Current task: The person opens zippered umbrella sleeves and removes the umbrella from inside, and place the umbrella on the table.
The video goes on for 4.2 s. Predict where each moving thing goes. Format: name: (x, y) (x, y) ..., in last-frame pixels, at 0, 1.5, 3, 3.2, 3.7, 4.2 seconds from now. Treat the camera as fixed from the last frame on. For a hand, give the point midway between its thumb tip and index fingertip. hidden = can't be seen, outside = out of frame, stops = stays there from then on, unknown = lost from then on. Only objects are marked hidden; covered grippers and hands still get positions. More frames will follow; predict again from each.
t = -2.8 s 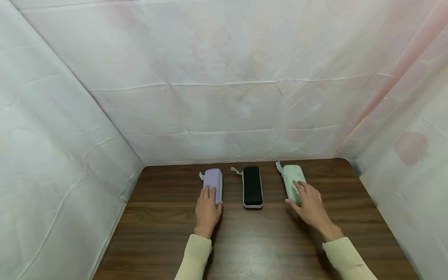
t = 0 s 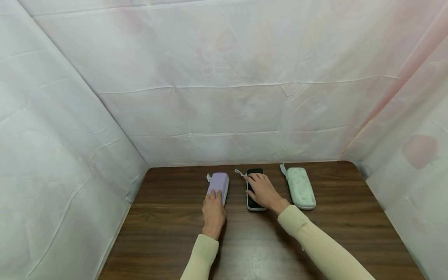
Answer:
right hand: (244, 185) (238, 182) (234, 180) stops

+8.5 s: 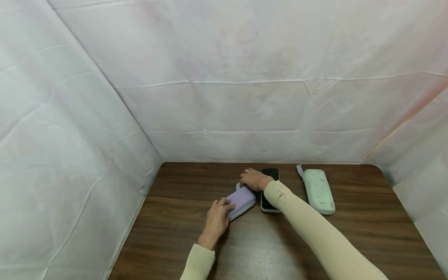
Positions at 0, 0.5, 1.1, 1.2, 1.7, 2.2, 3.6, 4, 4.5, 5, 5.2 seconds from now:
purple zippered umbrella case: (237, 204) (237, 204) (236, 202) (236, 202) (233, 199) (231, 198) stops
left hand: (231, 212) (231, 212) (231, 211) (231, 211) (230, 209) (230, 207) stops

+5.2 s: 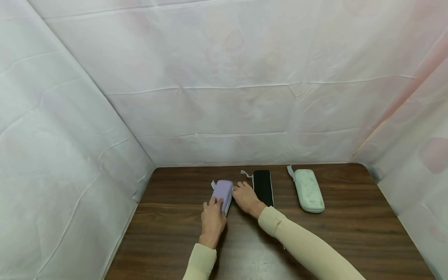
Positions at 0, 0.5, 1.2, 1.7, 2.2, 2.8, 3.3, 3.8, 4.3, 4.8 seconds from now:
right hand: (233, 196) (232, 199) (231, 202) (230, 204) (230, 205) (230, 209) (232, 211) (232, 213) (234, 215) (233, 216)

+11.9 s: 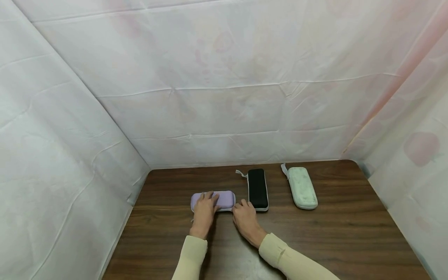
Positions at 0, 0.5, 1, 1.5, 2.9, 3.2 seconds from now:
right hand: (234, 215) (232, 215) (230, 215) (228, 215) (226, 213) (224, 214)

